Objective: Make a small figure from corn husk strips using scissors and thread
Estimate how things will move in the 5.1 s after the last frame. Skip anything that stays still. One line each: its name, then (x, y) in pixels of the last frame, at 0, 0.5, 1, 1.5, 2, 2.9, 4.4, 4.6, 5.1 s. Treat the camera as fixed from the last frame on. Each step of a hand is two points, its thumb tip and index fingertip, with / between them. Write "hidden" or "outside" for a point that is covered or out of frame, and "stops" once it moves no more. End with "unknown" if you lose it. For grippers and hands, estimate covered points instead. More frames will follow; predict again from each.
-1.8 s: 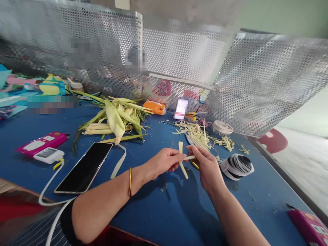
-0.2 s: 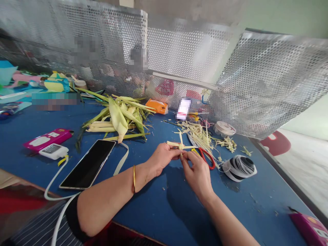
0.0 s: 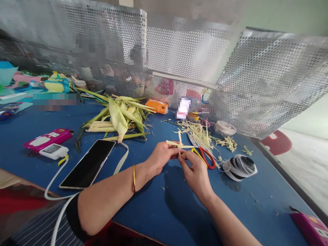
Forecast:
cross-shaped corn husk figure: (180, 146) (180, 148) (181, 150) (179, 148) (183, 160) (183, 160) (179, 148) stops
left hand: (190, 150)/(185, 147) (185, 151)/(185, 150) (185, 152)/(185, 151) (183, 142)/(184, 148) (191, 160)/(187, 162) (188, 161)/(183, 165) (181, 146)/(181, 148) (181, 146)/(181, 150) (182, 148)/(179, 153)
right hand: (181, 156)/(181, 164) (186, 151)/(184, 155) (183, 157)/(183, 169) (194, 146)/(188, 158) (188, 150)/(188, 158) (188, 149)/(188, 156) (191, 151)/(191, 151) (192, 151)/(191, 151) (191, 150)/(189, 147)

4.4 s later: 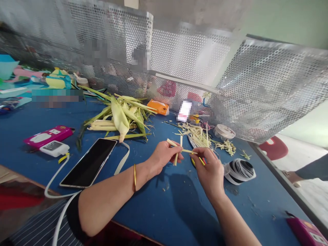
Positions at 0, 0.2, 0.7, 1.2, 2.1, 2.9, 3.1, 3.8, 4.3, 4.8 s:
cross-shaped corn husk figure: (180, 150) (181, 150) (182, 151) (183, 155) (183, 152) (181, 151) (184, 152) (185, 155) (182, 151) (186, 160)
left hand: (183, 148)/(183, 150) (183, 148)/(182, 152) (184, 150)/(180, 154) (187, 153)/(180, 158) (187, 155)/(185, 157) (186, 151)/(184, 157) (190, 151)/(186, 156) (191, 154)/(186, 157) (187, 152)/(185, 155) (196, 158)/(191, 164)
right hand: (193, 154)/(193, 153) (194, 153)/(192, 153) (193, 153)/(191, 149) (192, 156)/(187, 157) (189, 152)/(190, 156) (188, 152)/(192, 156) (191, 152)/(194, 156) (193, 152)/(197, 159) (192, 150)/(193, 157) (193, 150)/(192, 156)

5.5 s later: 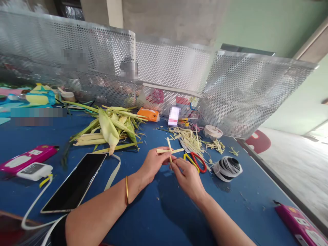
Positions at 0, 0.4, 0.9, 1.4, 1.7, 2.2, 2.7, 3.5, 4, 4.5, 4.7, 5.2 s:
cross-shaped corn husk figure: (171, 152) (165, 151) (164, 160) (167, 169) (168, 168) (165, 169) stops
red and yellow scissors: (192, 158) (192, 158) (192, 158) (188, 156) (183, 161) stops
flat pale corn husk strip: hidden hidden hidden hidden hidden (202, 147) (201, 132) (198, 141) (181, 140) (155, 128) (156, 129) (153, 131)
left hand: (174, 152)/(173, 150) (168, 156)/(169, 150) (161, 167)/(162, 152) (165, 170)/(168, 167) (166, 171)/(168, 169) (162, 158)/(166, 158) (183, 141)/(183, 141) (181, 132)/(180, 128) (184, 136)/(179, 141) (149, 122)/(146, 129) (151, 122)/(147, 130) (153, 126)/(149, 134)
right hand: (171, 163)/(172, 172) (173, 165)/(174, 168) (175, 165)/(175, 167) (193, 161)/(196, 163) (202, 155)/(202, 157) (208, 154)/(206, 153) (202, 137)/(200, 139) (199, 142)/(198, 143) (185, 146)/(185, 152) (188, 133)/(188, 130) (172, 135)/(173, 131) (161, 131)/(164, 132)

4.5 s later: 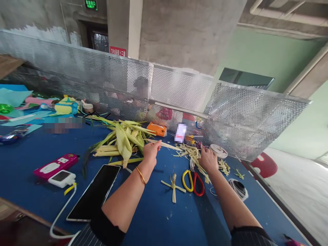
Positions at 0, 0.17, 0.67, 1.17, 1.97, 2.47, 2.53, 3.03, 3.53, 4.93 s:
flat pale corn husk strip: (167, 145) (167, 146) (164, 147) (163, 146) (175, 153) (176, 149) (176, 148) (170, 148) (174, 149) (166, 143)
left hand: (162, 139)/(159, 146) (165, 140)/(160, 146) (165, 143)/(161, 150) (159, 142)/(158, 149) (175, 156)/(177, 157) (171, 152)/(171, 155) (169, 151)/(169, 155) (165, 150)/(167, 154) (166, 152)/(169, 155) (170, 147)/(170, 150)
right hand: (196, 152)/(196, 149) (182, 152)/(183, 149) (171, 148)/(174, 149) (187, 147)/(187, 146) (175, 147)/(178, 151) (172, 151)/(174, 151) (171, 151)/(173, 152) (184, 149)/(185, 149) (171, 149)/(171, 152) (177, 161)/(176, 164)

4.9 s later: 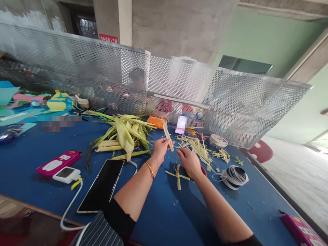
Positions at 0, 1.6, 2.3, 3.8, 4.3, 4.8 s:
red and yellow scissors: (197, 171) (205, 164) (204, 164) (182, 151) (200, 152) (183, 150)
flat pale corn husk strip: (168, 135) (181, 146) (166, 135) (161, 130) stops
left hand: (172, 139)/(172, 142) (177, 148)/(175, 152) (167, 136)/(166, 142) (160, 134)/(160, 136) stops
right hand: (179, 152)/(179, 155) (192, 163)/(191, 158) (192, 161)/(193, 159) (180, 148)/(180, 151) (195, 150)/(193, 153) (180, 146)/(180, 147)

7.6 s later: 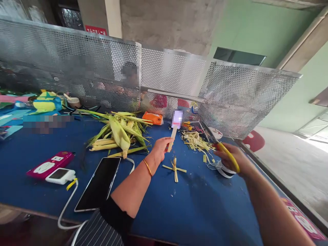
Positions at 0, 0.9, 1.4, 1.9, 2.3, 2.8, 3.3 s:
red and yellow scissors: (220, 146) (199, 151) (202, 149) (196, 158) (197, 157) (193, 159) (197, 158)
flat pale corn husk strip: (172, 139) (183, 144) (186, 144) (179, 139) (179, 141) (179, 136) (186, 153)
left hand: (176, 139)/(174, 140) (183, 141)/(178, 137) (180, 144)/(180, 148) (176, 140)/(176, 144) (177, 142)/(176, 146) (176, 138)/(175, 143) (184, 152)/(181, 157)
right hand: (207, 150)/(207, 148) (190, 151)/(195, 147) (195, 149)/(197, 144) (187, 157)/(188, 155) (189, 154)/(195, 162) (194, 159)/(195, 156) (195, 150)/(191, 150)

